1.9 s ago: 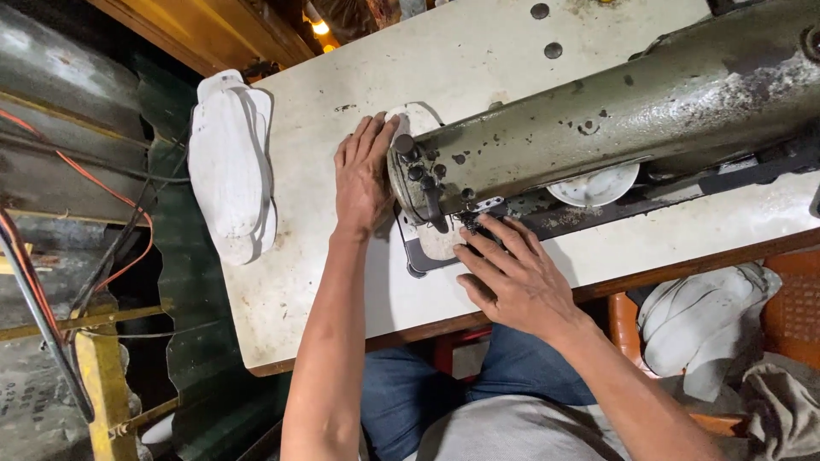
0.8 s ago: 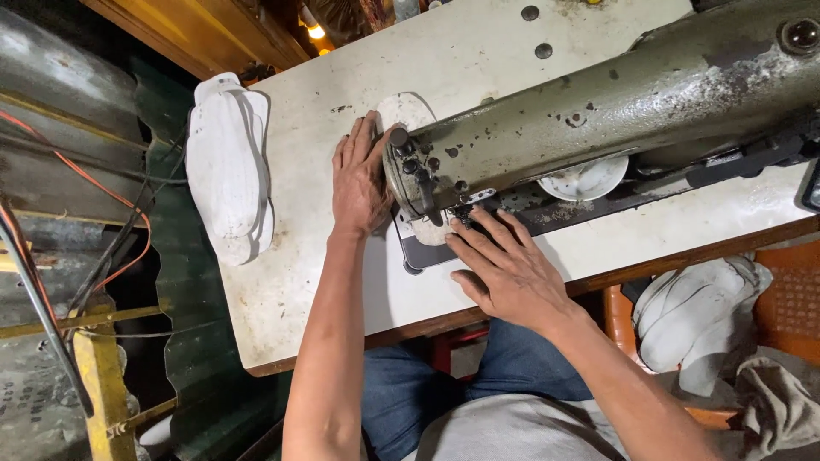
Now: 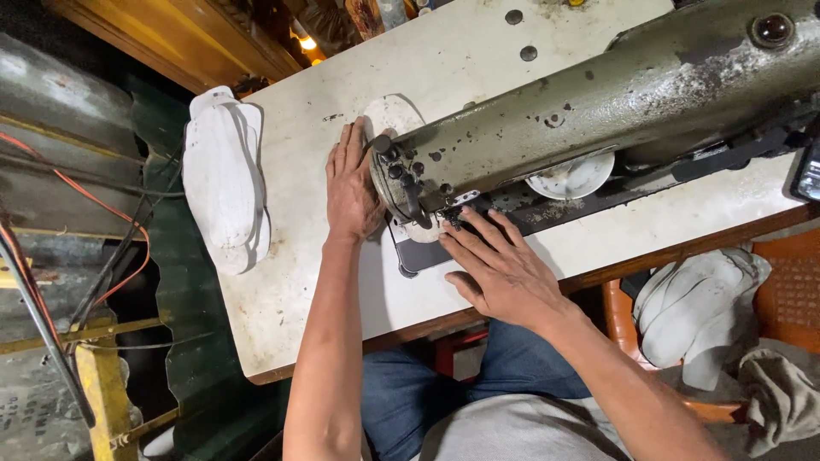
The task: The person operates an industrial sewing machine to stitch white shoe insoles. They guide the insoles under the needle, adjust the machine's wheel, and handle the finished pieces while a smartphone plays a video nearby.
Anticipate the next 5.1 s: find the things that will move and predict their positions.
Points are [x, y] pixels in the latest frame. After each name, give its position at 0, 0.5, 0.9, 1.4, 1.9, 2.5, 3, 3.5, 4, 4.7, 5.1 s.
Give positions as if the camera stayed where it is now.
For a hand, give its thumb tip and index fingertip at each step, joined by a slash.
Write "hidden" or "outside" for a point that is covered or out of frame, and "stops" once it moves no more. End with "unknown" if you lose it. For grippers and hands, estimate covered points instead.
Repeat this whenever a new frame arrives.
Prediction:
white shoe insole: [409, 170] [404, 165] [403, 165] [403, 163] [371, 182] [354, 221] [356, 249] [375, 263] [406, 274] [436, 279] [447, 301]
left hand: [379, 168]/[383, 139] [387, 169]/[383, 137] [389, 171]/[383, 138] [396, 182]/[385, 136] [369, 215]/[349, 169] [373, 223]/[343, 208] [377, 248]/[344, 235] [387, 286]/[365, 271] [433, 319]/[404, 296] [440, 342]/[455, 314] [451, 368]/[464, 349]
right hand: [448, 278]/[436, 236] [448, 277]/[442, 240] [449, 276]/[444, 243] [451, 274]/[446, 242] [452, 274]/[446, 240] [453, 276]/[444, 242] [450, 279]/[447, 248] [452, 277]/[447, 242] [450, 277]/[446, 240] [461, 265]/[447, 243] [465, 266]/[445, 241]

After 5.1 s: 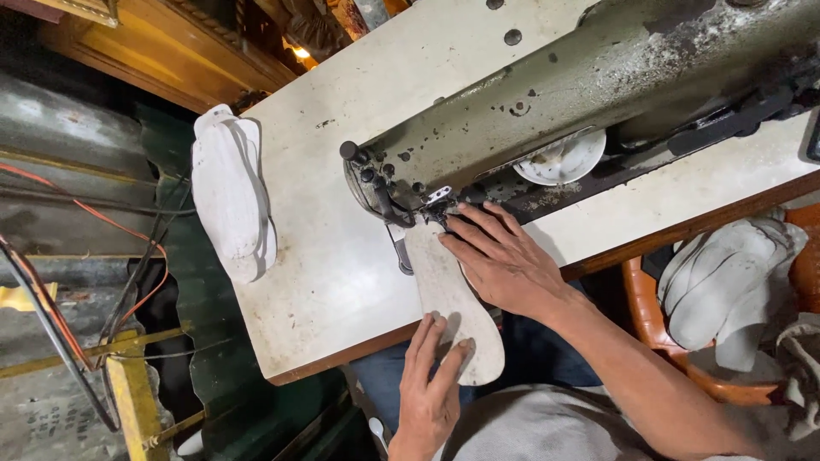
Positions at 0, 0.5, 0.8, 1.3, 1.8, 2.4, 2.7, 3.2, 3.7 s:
white shoe insole: [446, 296] [440, 285] [438, 279] [439, 273] [434, 265] [427, 259] [426, 260] [425, 257] [424, 252]
left hand: [454, 363]/[465, 343] [441, 351]/[449, 325] [442, 342]/[450, 319] [470, 350]/[453, 314] [472, 344]/[449, 308] [461, 337]/[439, 301] [457, 335]/[435, 300] [454, 330]/[433, 295] [454, 323]/[428, 287]
right hand: [462, 260]/[440, 237] [460, 260]/[440, 237] [461, 261]/[441, 238] [461, 259]/[441, 237] [463, 258]/[442, 238] [463, 267]/[457, 247] [516, 307]/[514, 278] [701, 310]/[741, 286] [764, 349]/[782, 332]

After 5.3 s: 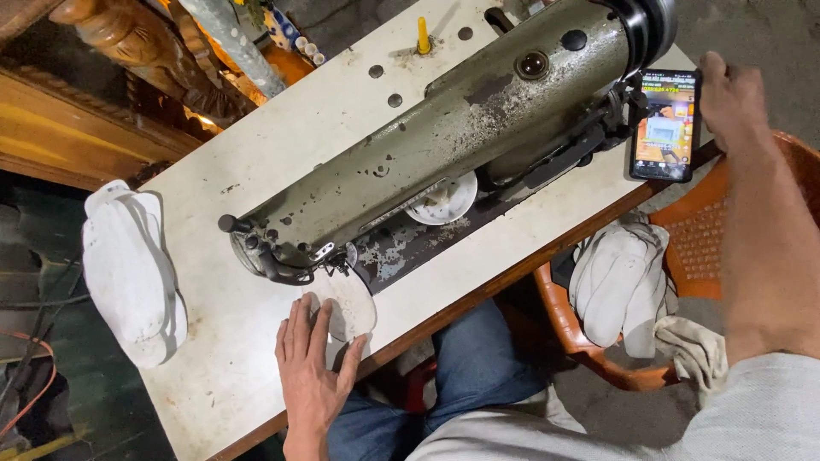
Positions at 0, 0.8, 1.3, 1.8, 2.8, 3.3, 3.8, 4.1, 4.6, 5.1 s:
white shoe insole: [331, 279] [327, 264] [316, 249] [311, 244] [292, 240] [293, 238] [280, 243] [270, 264] [269, 290] [274, 308]
left hand: [363, 340]/[328, 303] [347, 328]/[315, 293] [343, 314]/[307, 284] [340, 309]/[304, 276] [292, 251]/[282, 227] [292, 254]/[286, 229] [291, 261]/[277, 240] [290, 278]/[271, 259] [298, 308]/[272, 292] [304, 321]/[279, 307]

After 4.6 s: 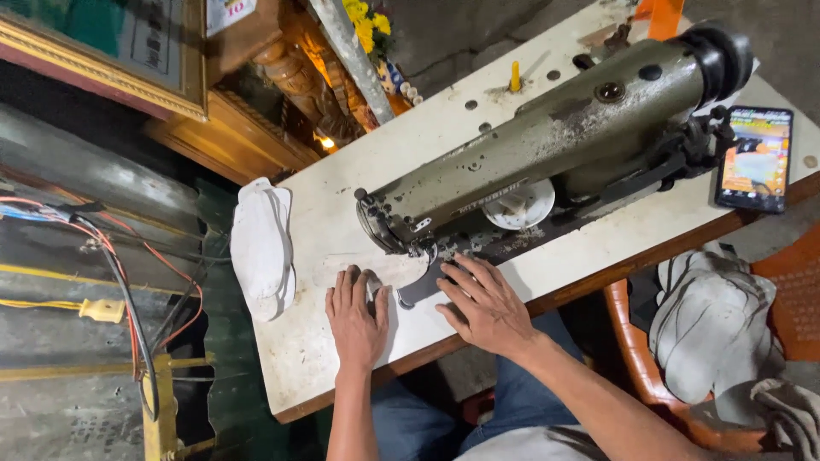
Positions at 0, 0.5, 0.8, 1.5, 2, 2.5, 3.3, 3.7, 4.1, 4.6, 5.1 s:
white shoe insole: [365, 270] [368, 285] [379, 290] [393, 297] [401, 307] [407, 303] [409, 295] [407, 287] [408, 283] [408, 276] [406, 269]
left hand: [386, 289]/[367, 273] [390, 300]/[371, 285] [390, 310]/[373, 293] [401, 342]/[380, 323] [412, 355]/[391, 338] [428, 366]/[407, 342] [426, 363]/[415, 340] [426, 356]/[417, 334] [428, 351]/[418, 329] [432, 343]/[422, 322] [433, 335]/[423, 314]

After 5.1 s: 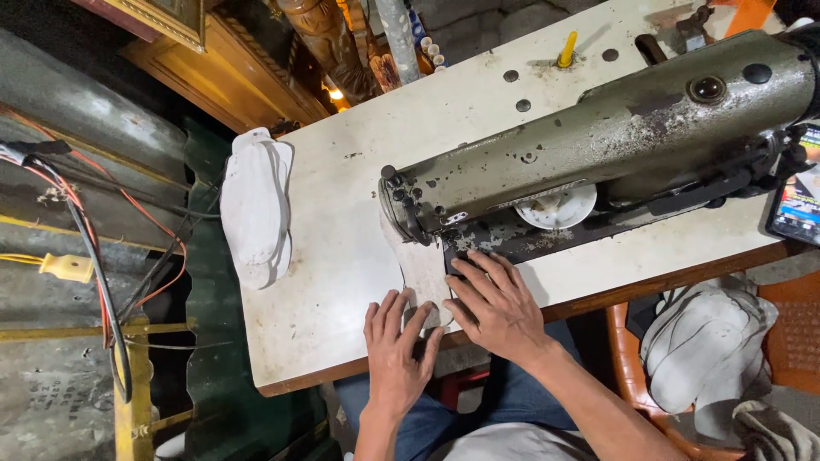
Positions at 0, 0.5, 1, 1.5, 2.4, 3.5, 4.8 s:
white shoe insole: [419, 255] [419, 249] [417, 241] [416, 236] [412, 225] [402, 212] [377, 224]
left hand: [439, 329]/[431, 305] [439, 320]/[430, 296] [437, 314]/[429, 289] [435, 304]/[420, 276] [431, 290]/[415, 262] [399, 236]/[394, 214] [401, 246]/[388, 229]
right hand: [446, 301]/[447, 278] [444, 301]/[447, 277] [444, 303]/[447, 279] [446, 300]/[450, 280] [446, 304]/[444, 281] [434, 315]/[440, 276] [428, 300]/[436, 259]

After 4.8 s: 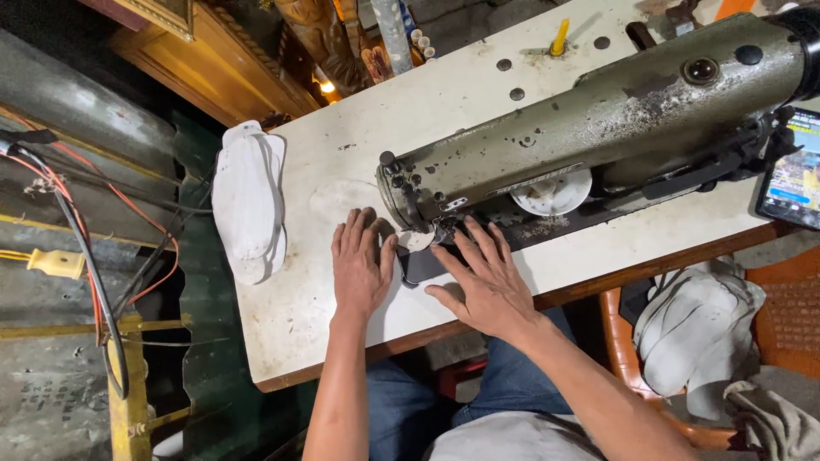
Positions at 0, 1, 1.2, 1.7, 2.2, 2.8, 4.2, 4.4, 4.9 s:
white shoe insole: [373, 216] [382, 269] [392, 275] [419, 287] [436, 283] [431, 272] [424, 254] [423, 249] [419, 241]
left hand: [397, 238]/[384, 221] [412, 288]/[402, 268] [419, 295]/[405, 272] [446, 316]/[430, 292] [473, 330]/[453, 296] [467, 328]/[443, 294] [451, 310]/[426, 267] [453, 305]/[422, 264] [445, 297]/[417, 256]
right hand: [427, 290]/[433, 249] [428, 291]/[435, 252] [430, 292]/[435, 249] [433, 287]/[438, 249] [438, 281]/[442, 251] [443, 278]/[443, 251] [447, 276]/[444, 254] stops

